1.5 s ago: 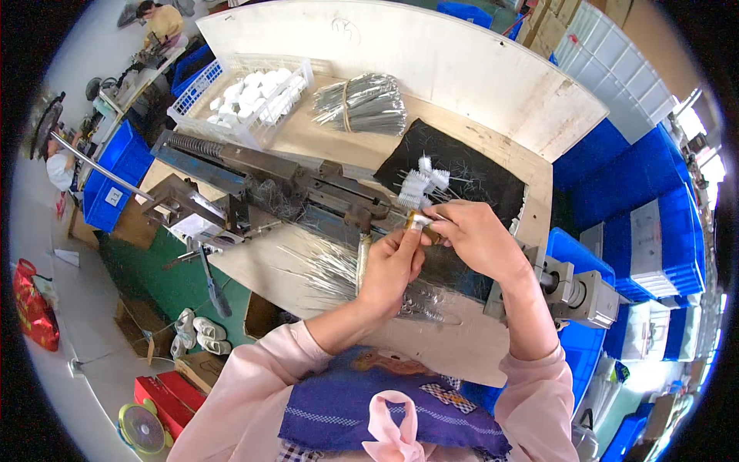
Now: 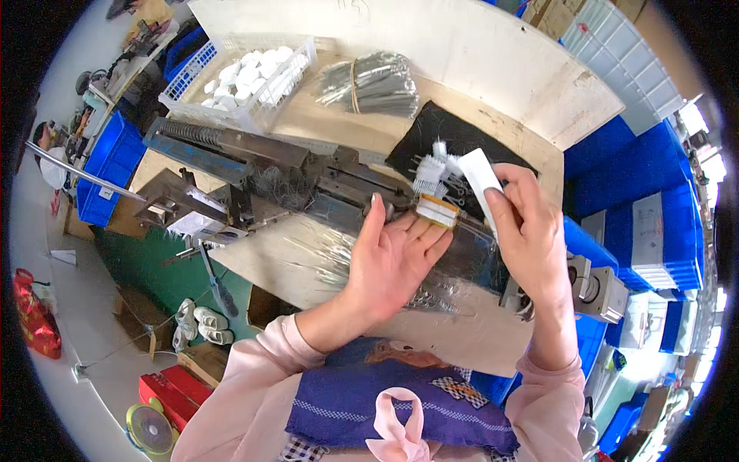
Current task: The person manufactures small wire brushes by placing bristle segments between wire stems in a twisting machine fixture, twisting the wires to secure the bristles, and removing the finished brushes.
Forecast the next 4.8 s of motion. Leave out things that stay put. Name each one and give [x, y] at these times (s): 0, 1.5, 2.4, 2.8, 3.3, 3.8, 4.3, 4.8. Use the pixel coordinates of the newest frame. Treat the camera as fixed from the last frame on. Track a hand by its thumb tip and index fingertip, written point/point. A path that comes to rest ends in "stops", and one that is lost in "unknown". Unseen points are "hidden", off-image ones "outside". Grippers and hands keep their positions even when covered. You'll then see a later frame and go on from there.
yellow bristle holder: [436, 211] [438, 241] [438, 241] [438, 241] [438, 241] [438, 241] [441, 234] [490, 317]
flat metal comb: [482, 185] hidden [468, 241] [459, 232] [447, 221] [435, 211] [437, 240] [509, 306]
pale clamp lever: [391, 265] [391, 265] [397, 231] [392, 231] [386, 232] [381, 233] [387, 258] [387, 258]
blue-handled cutter lever: [221, 291] [171, 279] [211, 296] stops
white-bristled wire brush: [436, 211] [442, 216] [449, 215] [448, 183] hidden hidden hidden hidden
looped wire brush stem: hidden [482, 307] [459, 288] [447, 278] [444, 212] [423, 207] [444, 218] [459, 226]
white bristle bunch: hidden hidden hidden hidden hidden hidden [260, 226] [382, 238]
left hand: [378, 194]/[442, 203] [182, 302]/[150, 286] [383, 255]/[412, 279] [447, 270]/[444, 272] [411, 218]/[417, 207] [397, 235]/[412, 252] [257, 229]/[274, 235] [375, 248]/[386, 262]
right hand: [495, 201]/[492, 184] [518, 315]/[524, 308] [488, 244]/[476, 223] [481, 193]/[482, 178] [461, 226]/[452, 209] [421, 217]/[428, 208] [446, 242]/[447, 229] [489, 303]/[499, 300]

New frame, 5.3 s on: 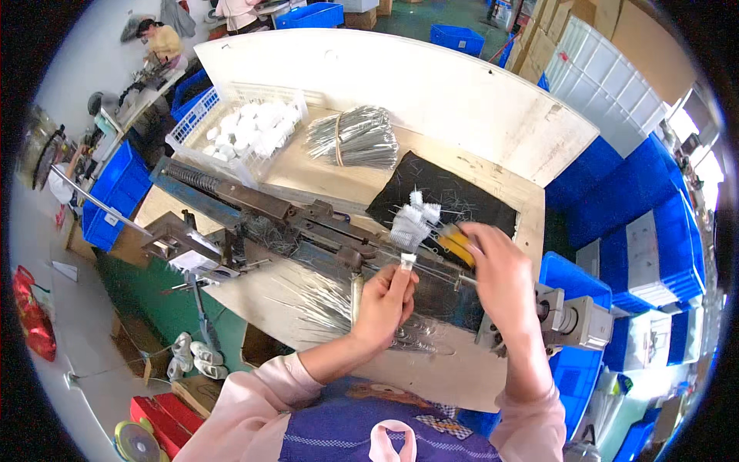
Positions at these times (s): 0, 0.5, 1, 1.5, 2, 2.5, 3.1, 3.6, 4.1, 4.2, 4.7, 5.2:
yellow bristle holder: [456, 247] [419, 269] [392, 255] [401, 262] [398, 265] [401, 259] [400, 256] [397, 257] [414, 303] stops
flat metal comb: [454, 232] [438, 238] [404, 257] [412, 257] [405, 255] [404, 246] [420, 252] hidden hidden hidden hidden [448, 280]
white bristle bunch: [408, 260] [409, 263] [401, 260] [391, 256] [391, 264] [403, 255] [397, 253] [406, 260] [407, 271] [407, 271] [407, 271] [411, 266]
left hand: [410, 266]/[419, 282] [398, 260]/[423, 271] [368, 245]/[425, 250] [365, 247]/[415, 246] [361, 240]/[418, 250] [350, 237]/[409, 245] [351, 247]/[407, 249] [373, 237]/[409, 247] [357, 346]/[372, 313] [295, 335]/[272, 298] [262, 332]/[243, 298] [364, 321]/[371, 329]
right hand: [473, 249]/[468, 233] [425, 254]/[417, 249] [434, 271]/[418, 249] [433, 264]/[428, 258] [421, 257]/[419, 249] [421, 246]/[421, 240] [434, 271]/[437, 247] [424, 289]/[424, 272] [418, 376]/[416, 370] [424, 376]/[418, 367] [482, 327]/[477, 325] [463, 283]/[453, 263]

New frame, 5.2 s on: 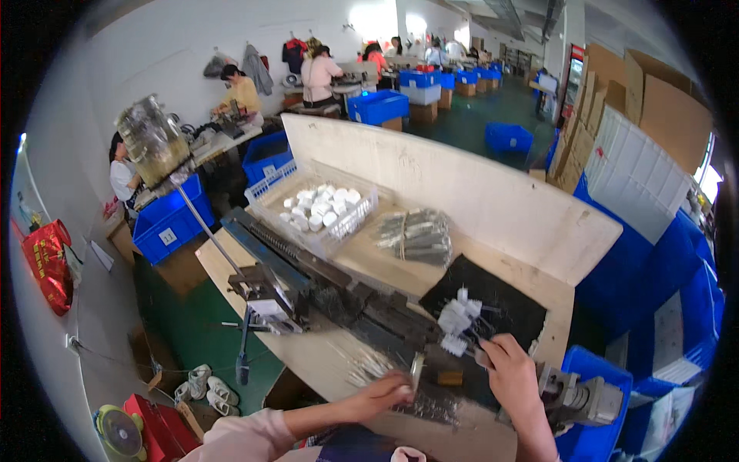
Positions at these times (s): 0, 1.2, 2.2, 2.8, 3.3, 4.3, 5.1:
yellow bristle holder: [449, 378] [449, 378] hidden [456, 392] [527, 373] [455, 344] [445, 341]
flat metal comb: [482, 358] [468, 335] [443, 366] [467, 389] [470, 371] [475, 324] [453, 336]
looped wire brush stem: hidden [446, 325] [473, 351] stops
white bristle bunch: hidden hidden hidden [314, 326] [477, 360] [453, 341] [444, 339]
left hand: [408, 384]/[411, 393] [423, 329]/[430, 321] [370, 377]/[368, 350] [308, 329]/[321, 339] [461, 368]/[460, 382] [441, 331]/[472, 343] [415, 321]/[459, 334]
right hand: [493, 361]/[487, 344] [455, 339]/[455, 331] [451, 368]/[448, 356] [465, 389]/[474, 387] [525, 361]/[531, 365] [461, 336]/[456, 337] [468, 343]/[465, 337]

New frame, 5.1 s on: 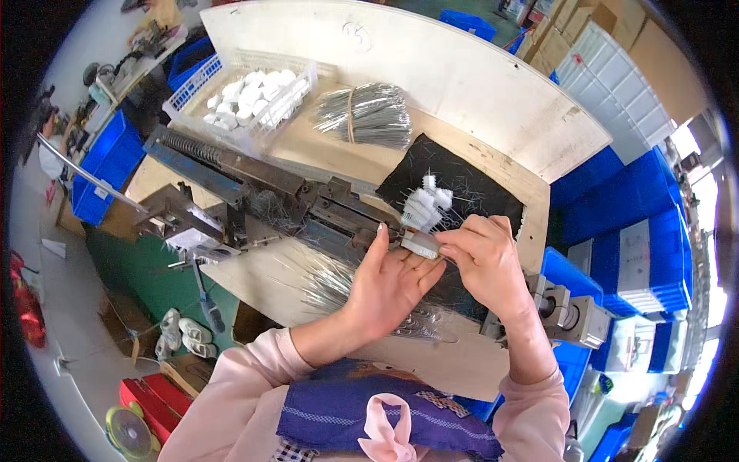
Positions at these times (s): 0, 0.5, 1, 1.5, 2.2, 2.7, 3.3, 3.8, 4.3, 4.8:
yellow bristle holder: [419, 247] [424, 239] [416, 244] [442, 284] stops
flat metal comb: [428, 241] [472, 220] [449, 297] [432, 342] [450, 309] [465, 276] [453, 260] [442, 247] hidden hidden
pale clamp lever: [379, 286] [379, 286] [379, 286] [379, 286] [379, 286] [387, 288] [342, 270] [305, 254] [316, 254] [370, 277]
looped wire brush stem: [454, 259] [454, 259] [454, 259] [454, 259] [454, 259] [445, 260] [446, 228] hidden hidden hidden
white bristle bunch: [418, 246] [424, 241] [419, 238] [432, 250] [432, 250] [428, 252] [432, 218] hidden hidden hidden
looped wire brush stem: hidden hidden hidden hidden [458, 327] [400, 289] [430, 315] [418, 237] [407, 239] hidden
left hand: [379, 223]/[434, 236] [367, 223]/[429, 232] [378, 219]/[426, 234] [420, 302]/[434, 291] [303, 327]/[264, 281] [401, 318]/[407, 329] [427, 316]/[425, 312] [396, 257]/[403, 245] [318, 255]/[338, 271] [387, 293]/[374, 274]
right hand: [448, 249]/[445, 243] [481, 240]/[481, 219] [448, 272]/[443, 243] [436, 344]/[436, 332] [501, 318]/[495, 317] [477, 281]/[469, 262] [459, 235]/[458, 227] [432, 254]/[431, 244] [406, 244]/[412, 235] [415, 248]/[414, 238]

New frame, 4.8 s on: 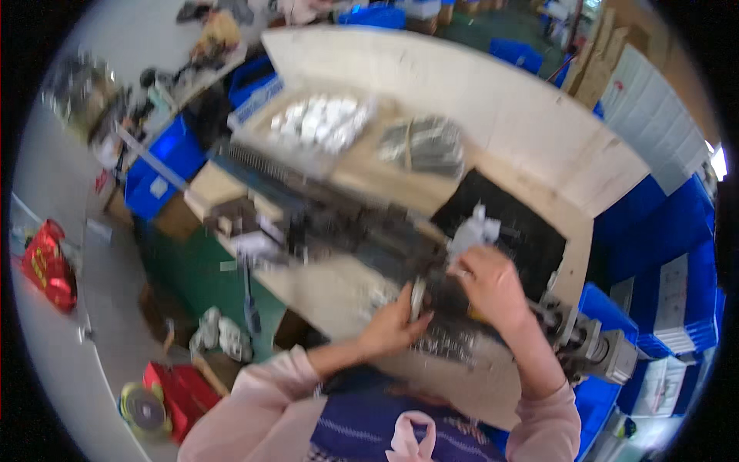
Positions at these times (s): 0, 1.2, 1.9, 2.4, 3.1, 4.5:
yellow bristle holder: [475, 312] [471, 317] [462, 269] [474, 273] [466, 279] [468, 276]
flat metal comb: hidden hidden [476, 263] [499, 244] [470, 266] [514, 264]
white bristle bunch: hidden [418, 266] [470, 270] [470, 274] stops
left hand: [431, 315]/[421, 297] [414, 280]/[421, 293] [465, 275]/[475, 291] [446, 254]/[492, 269] [440, 253]/[485, 263] [434, 256]/[478, 266]
right hand: [461, 275]/[461, 265] [478, 320]/[486, 311] [485, 270]/[483, 264] [497, 257]/[503, 239] [485, 276]/[482, 267] [502, 283]/[516, 271]

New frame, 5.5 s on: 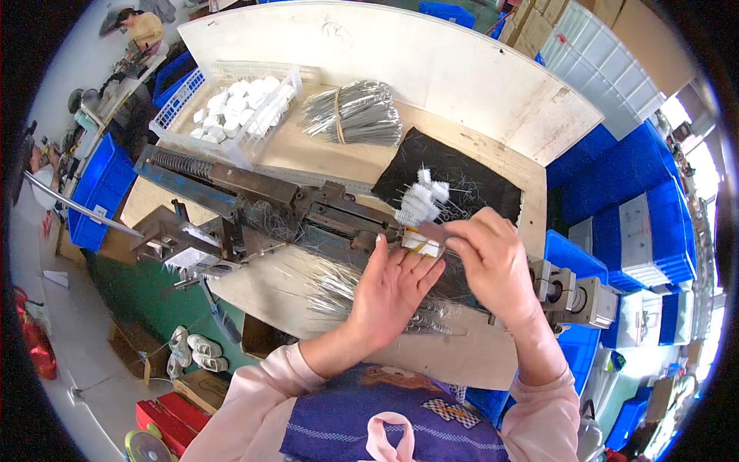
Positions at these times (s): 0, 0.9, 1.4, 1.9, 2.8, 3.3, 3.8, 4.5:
yellow bristle holder: [423, 243] [414, 248] [410, 248] [413, 243] [412, 247] [409, 232] [429, 278] [429, 278]
flat metal comb: [434, 233] [421, 237] [415, 237] [422, 236] [439, 244] hidden hidden hidden
white bristle bunch: [421, 244] [415, 247] [411, 248] [414, 244] [413, 247] [413, 227] [427, 256] [427, 256]
left hand: [376, 238]/[426, 234] [376, 231]/[424, 232] [372, 234]/[427, 235] [373, 230]/[425, 232] [364, 237]/[418, 241] [380, 218]/[418, 231] [380, 338]/[390, 335] [336, 330]/[328, 332]
right hand: [457, 248]/[451, 234] [441, 240]/[439, 235] [438, 243]/[436, 238] [443, 237]/[438, 234] [451, 272]/[450, 232] [453, 269]/[444, 234] [409, 345]/[411, 338] [408, 333]/[406, 329]

